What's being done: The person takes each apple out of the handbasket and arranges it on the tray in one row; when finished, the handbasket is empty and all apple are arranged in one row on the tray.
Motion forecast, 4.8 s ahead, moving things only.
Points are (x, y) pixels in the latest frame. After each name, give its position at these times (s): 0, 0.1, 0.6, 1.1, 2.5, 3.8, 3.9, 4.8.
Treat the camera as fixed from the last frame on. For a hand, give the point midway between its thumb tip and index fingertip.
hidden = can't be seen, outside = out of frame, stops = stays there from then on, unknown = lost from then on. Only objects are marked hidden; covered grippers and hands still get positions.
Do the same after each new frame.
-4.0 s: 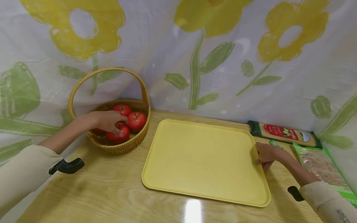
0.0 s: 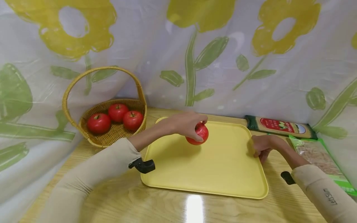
red apple: (197, 133) (201, 133) (218, 134) (232, 138) (238, 142) stops
left hand: (198, 132) (202, 132) (219, 133) (232, 138) (240, 144) (222, 115) (220, 111) (195, 101)

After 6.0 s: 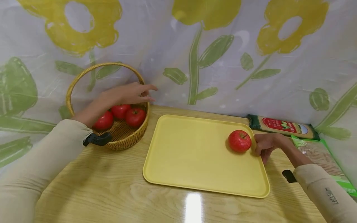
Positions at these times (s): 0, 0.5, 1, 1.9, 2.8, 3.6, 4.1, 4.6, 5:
red apple: (136, 117) (136, 117) (136, 116) (136, 117) (136, 105) (155, 106) (169, 109) (181, 111) (193, 113)
left hand: (153, 97) (145, 101) (137, 113) (136, 117) (134, 106) (150, 109) (163, 114) (174, 116) (187, 118)

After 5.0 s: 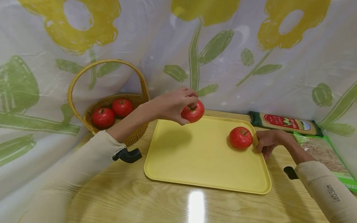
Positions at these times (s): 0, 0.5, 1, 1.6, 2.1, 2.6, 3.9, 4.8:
red apple: (192, 110) (208, 119) (210, 126) (212, 132) stops
left hand: (187, 115) (202, 123) (205, 128) (209, 134) (211, 134) (217, 130) (184, 109) (145, 98)

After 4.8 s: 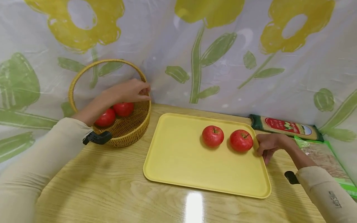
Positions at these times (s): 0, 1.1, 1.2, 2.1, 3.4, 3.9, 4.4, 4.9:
red apple: (124, 108) (124, 108) (124, 108) (124, 107) (145, 104) (158, 108) (171, 112) (179, 119)
left hand: (146, 98) (127, 103) (127, 104) (128, 105) (145, 104) (155, 107) (166, 114) (175, 121)

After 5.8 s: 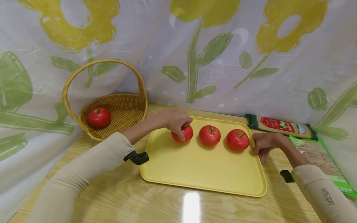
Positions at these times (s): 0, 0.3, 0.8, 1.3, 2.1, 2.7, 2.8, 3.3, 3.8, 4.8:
left hand: (179, 133) (181, 134) (186, 132) (190, 127) (178, 111) (152, 102) (147, 103) (121, 108) (101, 114) (102, 114)

